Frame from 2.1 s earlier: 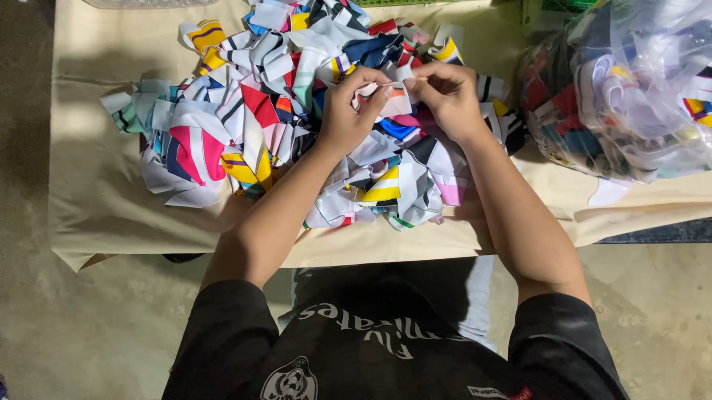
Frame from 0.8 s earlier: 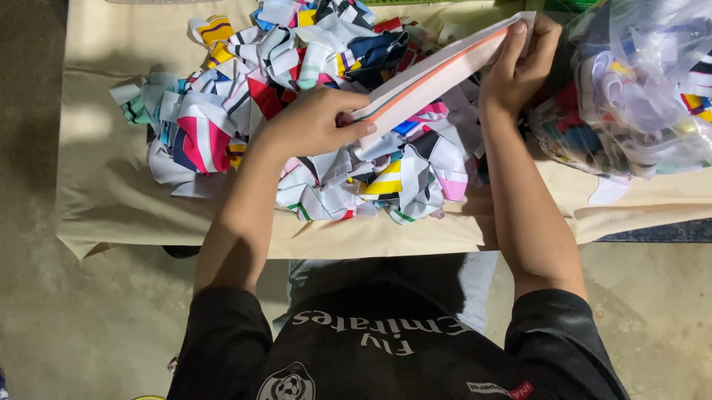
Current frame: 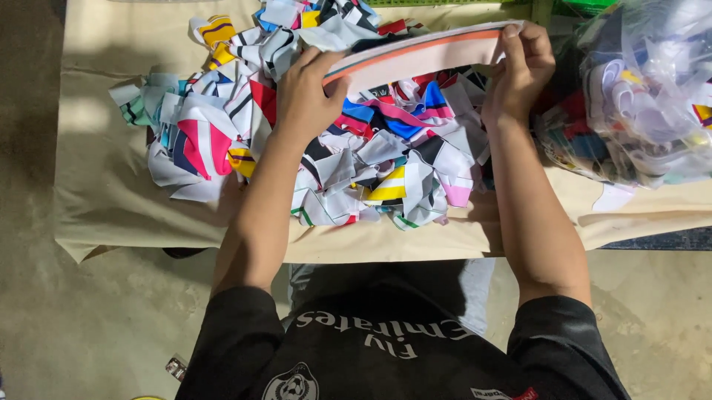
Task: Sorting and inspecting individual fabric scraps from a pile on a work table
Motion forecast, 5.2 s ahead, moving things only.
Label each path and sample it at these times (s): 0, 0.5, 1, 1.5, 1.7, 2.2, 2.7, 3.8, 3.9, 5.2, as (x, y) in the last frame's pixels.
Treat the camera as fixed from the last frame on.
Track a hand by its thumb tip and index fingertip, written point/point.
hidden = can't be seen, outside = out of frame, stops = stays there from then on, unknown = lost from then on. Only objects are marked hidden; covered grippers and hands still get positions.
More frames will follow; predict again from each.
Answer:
white fabric strip with orange and green stripes: (421, 57) (429, 66) (415, 55) (407, 53) (396, 70) (391, 91) (381, 87) (392, 88) (393, 94) (404, 90)
left hand: (345, 75)/(345, 55) (363, 78)/(357, 76) (344, 67)/(340, 50) (324, 46)/(322, 41) (350, 59)/(343, 59) (388, 89)/(386, 82) (383, 83)/(380, 77) (394, 93)/(390, 93) (395, 95)/(393, 93) (387, 88)/(386, 76)
right hand: (507, 31)/(508, 35) (514, 32)/(509, 38) (503, 35)/(502, 41) (494, 38)/(496, 45) (454, 54)/(454, 59) (392, 92)/(394, 86) (402, 95)/(392, 76) (409, 111)/(398, 69) (405, 107)/(390, 80) (442, 84)/(435, 72)

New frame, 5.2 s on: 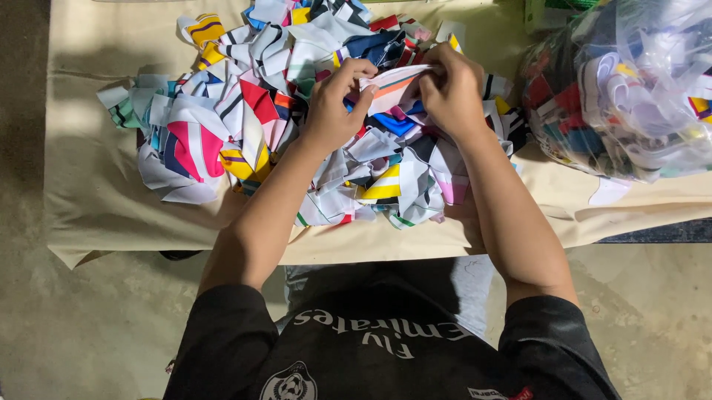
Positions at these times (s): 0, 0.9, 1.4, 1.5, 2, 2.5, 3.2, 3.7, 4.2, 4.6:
white fabric strip with orange and green stripes: (393, 88) (394, 90) (384, 97) (385, 93) (382, 98) (387, 98) (386, 96) (387, 90) (387, 86) (385, 94)
left hand: (376, 86)/(374, 74) (376, 113)/(395, 106) (375, 80)/(388, 102) (372, 76)/(383, 98) (378, 90)/(376, 111) (383, 104)/(398, 95) (384, 103)/(391, 95) (377, 98)/(379, 92) (382, 95)/(377, 78) (390, 102)/(383, 92)
right hand: (431, 81)/(424, 69) (423, 53)/(426, 47) (406, 69)/(412, 53) (398, 75)/(403, 60) (407, 95)/(398, 76) (401, 109)/(390, 85) (398, 101)/(402, 91) (396, 93)/(398, 88) (408, 97)/(406, 84) (398, 85)/(399, 80)

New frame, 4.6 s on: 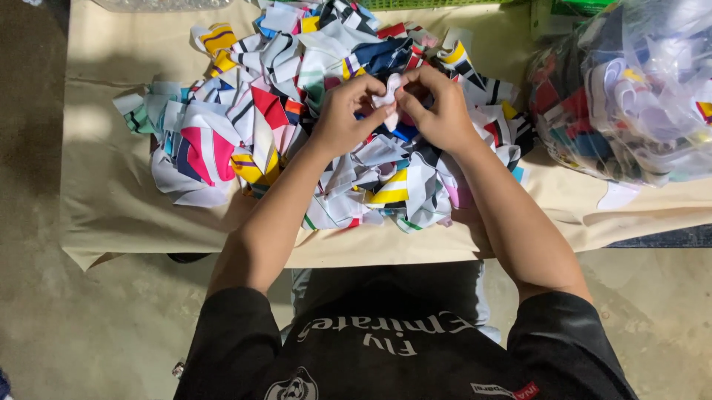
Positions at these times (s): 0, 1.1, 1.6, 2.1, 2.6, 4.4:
white fabric strip with orange and green stripes: (388, 99) (386, 93) (388, 99) (393, 101) (393, 87) (675, 81)
left hand: (393, 107)/(386, 98) (381, 95)/(381, 88) (377, 97)/(380, 86) (382, 94)/(382, 93) (382, 96)/(387, 85) (403, 119)/(405, 114)
right hand: (401, 90)/(402, 85) (395, 99)/(391, 98) (396, 94)/(393, 87) (397, 90)/(389, 99) (395, 89)/(398, 83) (662, 185)/(696, 183)

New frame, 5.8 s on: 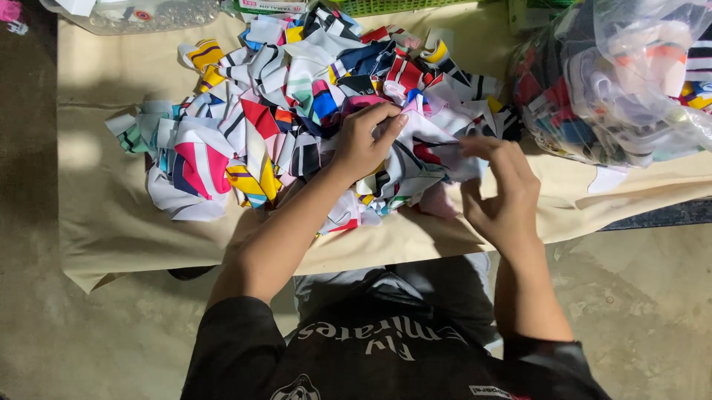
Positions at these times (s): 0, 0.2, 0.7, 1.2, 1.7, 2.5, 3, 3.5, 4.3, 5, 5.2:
black and red printed fabric strip with white back: hidden hidden hidden hidden (383, 74) (370, 87) (377, 94) (412, 72) (397, 78) (393, 98) (432, 77)
pale pink and white fabric scrap: (417, 111) (400, 108) (370, 100) (389, 122) (381, 131) stops
left hand: (405, 115)/(405, 122) (395, 106)/(399, 110) (387, 115)/(389, 113) (364, 100)/(359, 75) (374, 77)/(376, 67) (364, 82)/(370, 88) (377, 94)/(372, 73) (386, 105)/(377, 102) (372, 109)/(369, 63) (374, 108)/(371, 92) (382, 110)/(381, 105)
right hand: (465, 176)/(452, 155) (405, 162)/(409, 152) (402, 85)/(405, 74) (392, 73)/(398, 81) (389, 73)/(392, 75) (402, 86)/(403, 68) (393, 98)/(383, 92) (448, 61)/(441, 59) (426, 69)/(414, 66) (402, 83)/(391, 83) (457, 49)/(451, 49)

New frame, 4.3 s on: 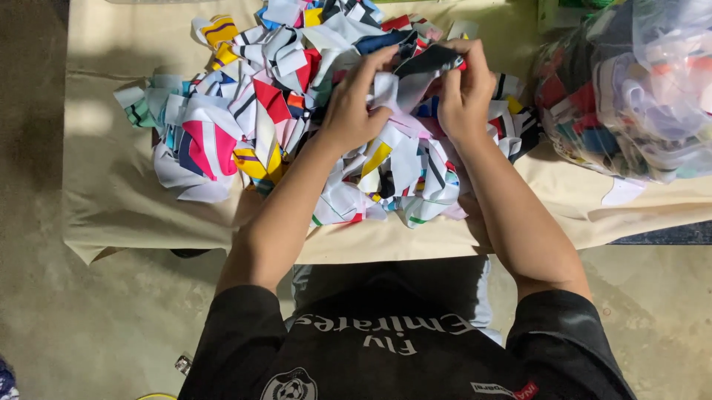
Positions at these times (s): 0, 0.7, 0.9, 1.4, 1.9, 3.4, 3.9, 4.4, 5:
black and red printed fabric strip with white back: (421, 69) (414, 90) (457, 70) (381, 65) (459, 62) (416, 89) (405, 85) (411, 85) (430, 84)
left hand: (391, 100)/(393, 51) (393, 98)/(392, 82) (401, 101)/(401, 96) (368, 75)/(373, 69) (409, 104)/(396, 104) (388, 92)/(385, 90) (380, 77)/(384, 49) (409, 103)/(405, 52) (414, 116)/(421, 67)
right hand: (452, 62)/(440, 58) (425, 74)/(413, 74) (486, 43)/(480, 42) (408, 91)/(410, 39) (498, 48)/(491, 36) (420, 86)/(411, 80) (417, 79)/(420, 86) (427, 76)/(418, 65) (436, 56)/(441, 41)

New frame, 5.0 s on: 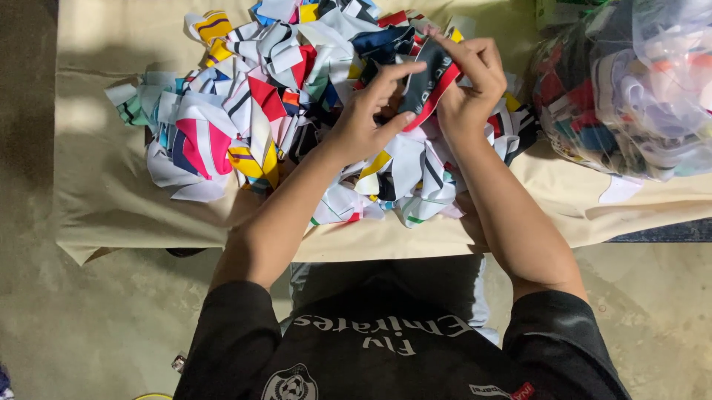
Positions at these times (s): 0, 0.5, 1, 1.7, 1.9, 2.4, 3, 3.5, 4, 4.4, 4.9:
black and red printed fabric strip with white back: (427, 81) (427, 81) (408, 97) (390, 85) (392, 85) (397, 72) (370, 63) (409, 94) (391, 83) (372, 61) (395, 55)
left hand: (412, 114)/(419, 65) (399, 107)/(422, 88) (399, 98)/(421, 84) (382, 78)/(386, 67) (383, 77)/(389, 70) (354, 75)/(353, 65) (303, 53)/(297, 39) (400, 92)/(408, 73) (400, 91)/(385, 86) (357, 56)/(344, 72) (347, 48)/(347, 53)
right hand: (434, 53)/(439, 38) (436, 50)/(436, 30) (408, 75)/(400, 63) (406, 84)/(417, 46) (385, 100)/(386, 69) (440, 67)/(413, 63) (436, 74)/(433, 84) (400, 103)/(394, 111) (400, 82)/(402, 91) (410, 76)/(415, 86) (449, 37)/(445, 37)

